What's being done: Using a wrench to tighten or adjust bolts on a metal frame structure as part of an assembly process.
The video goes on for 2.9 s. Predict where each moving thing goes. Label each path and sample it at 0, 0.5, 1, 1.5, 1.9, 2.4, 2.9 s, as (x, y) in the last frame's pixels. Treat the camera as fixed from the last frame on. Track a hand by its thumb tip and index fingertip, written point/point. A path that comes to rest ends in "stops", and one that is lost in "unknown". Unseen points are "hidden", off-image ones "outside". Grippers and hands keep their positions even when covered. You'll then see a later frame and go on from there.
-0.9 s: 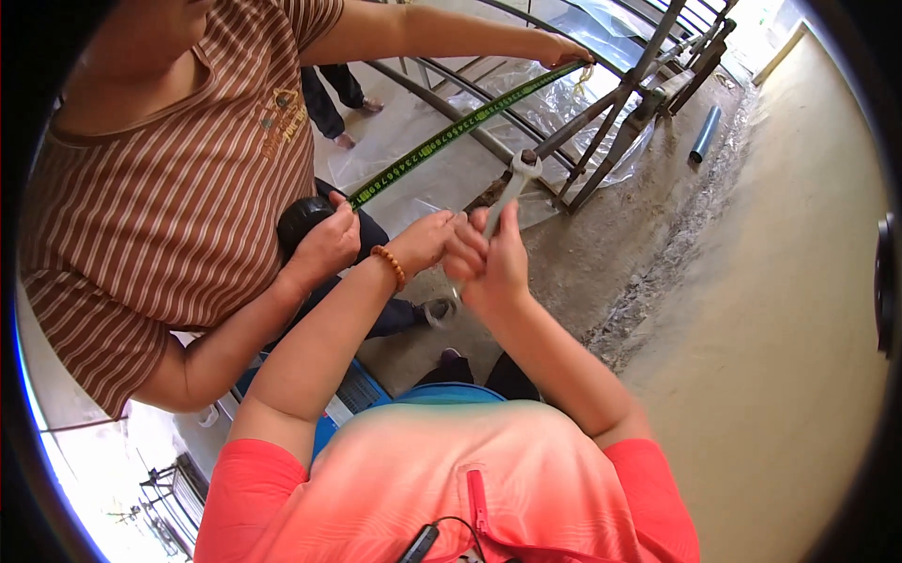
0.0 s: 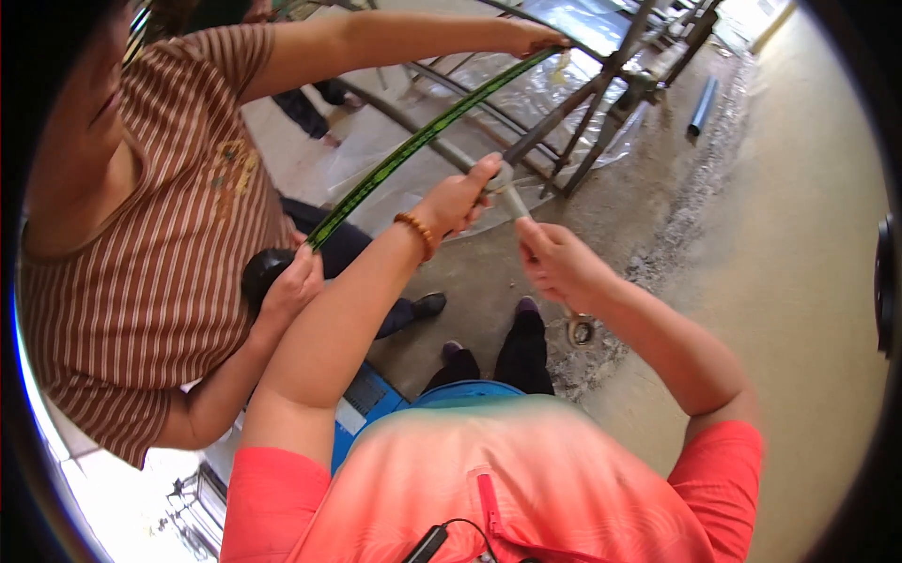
silver combination wrench: (530, 232) (518, 253) (476, 287) (553, 220) (458, 174) (460, 150) (463, 150)
left hand: (490, 159)/(483, 210) (475, 161)/(468, 209) (485, 163)/(480, 201) (419, 307)/(386, 256) (395, 330)/(356, 286) (389, 313)/(349, 288) (422, 295)/(377, 270)
right hand: (516, 221)/(525, 259) (519, 271)/(526, 297) (470, 299)/(458, 322) (550, 251)/(537, 256) (454, 205)/(440, 208) (450, 172)/(448, 183) (460, 170)/(460, 177)

